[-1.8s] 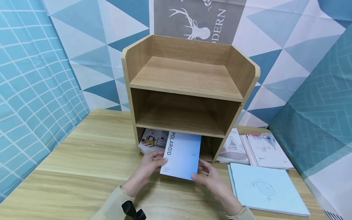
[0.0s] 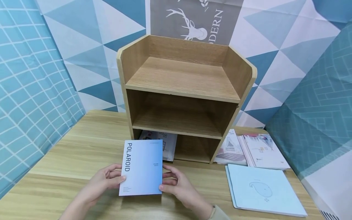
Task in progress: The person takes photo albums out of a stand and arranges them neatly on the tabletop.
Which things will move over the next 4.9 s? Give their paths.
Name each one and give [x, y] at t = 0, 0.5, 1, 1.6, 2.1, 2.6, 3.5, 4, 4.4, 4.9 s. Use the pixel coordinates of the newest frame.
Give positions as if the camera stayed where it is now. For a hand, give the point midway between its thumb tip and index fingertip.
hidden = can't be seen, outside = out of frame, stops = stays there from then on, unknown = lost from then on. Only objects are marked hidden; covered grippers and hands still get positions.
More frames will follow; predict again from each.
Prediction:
blue Polaroid photo albums: [142, 167] [133, 168] [124, 167] [114, 165] [108, 165] [106, 161] [110, 155] [113, 151] [113, 148] [114, 143]
left hand: [122, 174] [112, 176] [101, 174] [90, 173] unknown
right hand: [157, 178] [148, 180] [140, 179] [131, 181] [125, 184] [122, 180] [122, 173] [123, 169] [122, 165] [122, 161]

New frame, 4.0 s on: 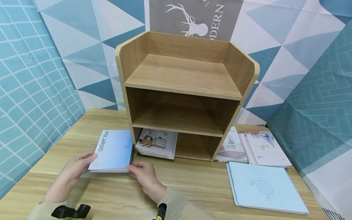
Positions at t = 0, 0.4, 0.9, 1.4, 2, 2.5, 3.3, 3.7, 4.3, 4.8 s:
blue Polaroid photo albums: [113, 150] [113, 147] [114, 142] [115, 140] [118, 137] stops
left hand: [90, 154] [91, 150] [94, 144] [96, 142] [100, 140] [102, 137] [101, 141] [98, 138] [102, 139] [115, 141]
right hand: [123, 167] [122, 163] [123, 160] [124, 159] [128, 158] [127, 157] [125, 157] [124, 158] [136, 153] [150, 148]

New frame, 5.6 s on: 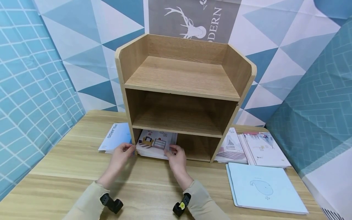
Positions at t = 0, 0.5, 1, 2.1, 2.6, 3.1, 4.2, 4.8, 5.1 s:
photo albums with room illustration cover: [157, 142] [157, 143] [158, 143] [161, 146] [160, 149] [159, 152] [153, 160] [144, 168] [139, 172]
left hand: [129, 147] [132, 150] [136, 150] [137, 154] [139, 155] [137, 158] [126, 164] [116, 174] [114, 173]
right hand: [164, 149] [165, 151] [168, 151] [170, 158] [168, 163] [166, 168] [163, 163] [156, 171] [152, 175]

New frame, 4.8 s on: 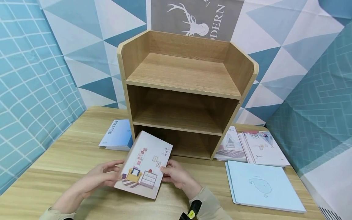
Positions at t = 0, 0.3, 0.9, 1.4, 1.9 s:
photo albums with room illustration cover: [144, 165] [139, 168] [136, 175] [124, 177] [112, 174]
left hand: [117, 170] [115, 169] [115, 167] [104, 165] [93, 162]
right hand: [156, 168] [153, 172] [150, 177] [139, 180] [127, 177]

